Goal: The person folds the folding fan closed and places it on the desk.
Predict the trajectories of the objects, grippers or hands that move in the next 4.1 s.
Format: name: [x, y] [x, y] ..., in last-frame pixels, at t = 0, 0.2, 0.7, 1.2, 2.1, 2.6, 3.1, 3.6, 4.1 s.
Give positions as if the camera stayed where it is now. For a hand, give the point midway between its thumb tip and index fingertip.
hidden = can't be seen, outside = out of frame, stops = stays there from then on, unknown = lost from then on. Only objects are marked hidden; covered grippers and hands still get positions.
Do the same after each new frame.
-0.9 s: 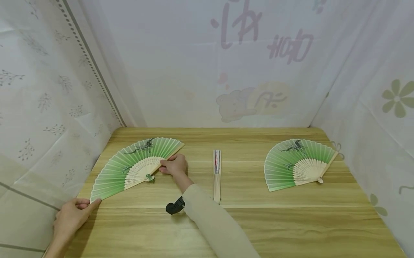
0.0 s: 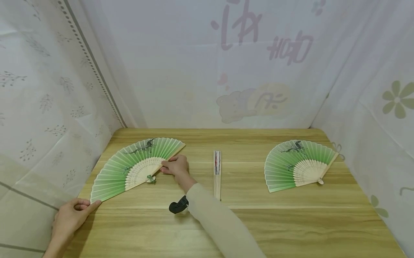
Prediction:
green folding fan with tassel: [137, 164] [138, 162] [142, 152] [158, 145] [199, 137] [216, 135] stops
left hand: [87, 203] [87, 202] [92, 191] [106, 180] [147, 159] [164, 152] stops
right hand: [159, 161] [159, 160] [164, 153] [178, 149] [217, 150] [234, 152] stops

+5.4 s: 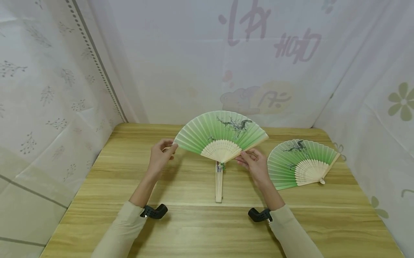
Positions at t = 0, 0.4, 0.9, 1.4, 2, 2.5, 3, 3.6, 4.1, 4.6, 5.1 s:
left hand: [171, 144] [171, 142] [173, 140] [173, 139] [174, 138] [174, 138] [175, 138] [177, 136] [178, 136] stops

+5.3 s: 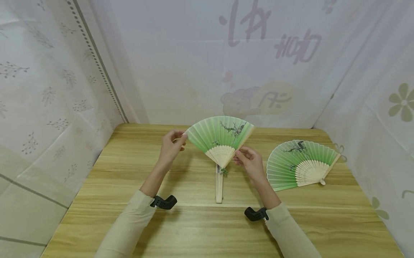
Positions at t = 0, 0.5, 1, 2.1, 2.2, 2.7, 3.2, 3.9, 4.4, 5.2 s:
left hand: [181, 135] [182, 134] [183, 133] [187, 131] [187, 130] [188, 131] [189, 130] [190, 129] [191, 129] [193, 129]
right hand: [231, 151] [230, 152] [230, 151] [228, 150] [228, 150] [227, 150] [226, 151] [224, 151] stops

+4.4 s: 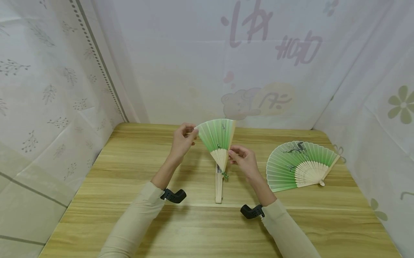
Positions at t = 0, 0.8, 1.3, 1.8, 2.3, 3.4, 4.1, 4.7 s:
left hand: [192, 129] [194, 129] [197, 129] [197, 127] [196, 126] [209, 136] stops
right hand: [224, 152] [222, 152] [220, 153] [219, 155] stops

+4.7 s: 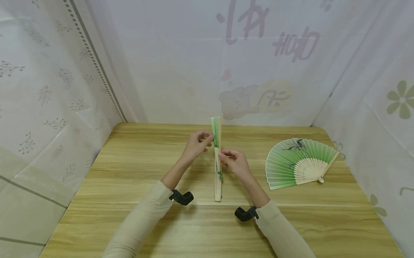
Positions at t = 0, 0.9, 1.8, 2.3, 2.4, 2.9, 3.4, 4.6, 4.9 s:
green folding fan with tassel: [217, 145] [217, 145] [215, 148] [211, 152] [210, 153] [204, 158] [198, 160] [188, 169] [187, 169]
left hand: [208, 137] [208, 139] [207, 148] [202, 156] [202, 158] [196, 161] [189, 163] [180, 171] [179, 172]
right hand: [215, 155] [213, 156] [210, 156] [208, 158] [207, 159] [202, 160] [196, 163] [185, 172] [184, 173]

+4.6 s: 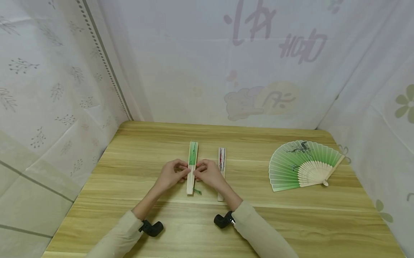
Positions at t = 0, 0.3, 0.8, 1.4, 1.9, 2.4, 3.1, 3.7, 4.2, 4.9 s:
left hand: [183, 170] [182, 170] [181, 171] [184, 168] [196, 165] [213, 164] [245, 174] [261, 186] [265, 189] [268, 191]
right hand: [189, 171] [188, 171] [187, 172] [202, 164] [228, 157] [251, 158] [284, 161] [305, 170] [327, 172] [330, 174]

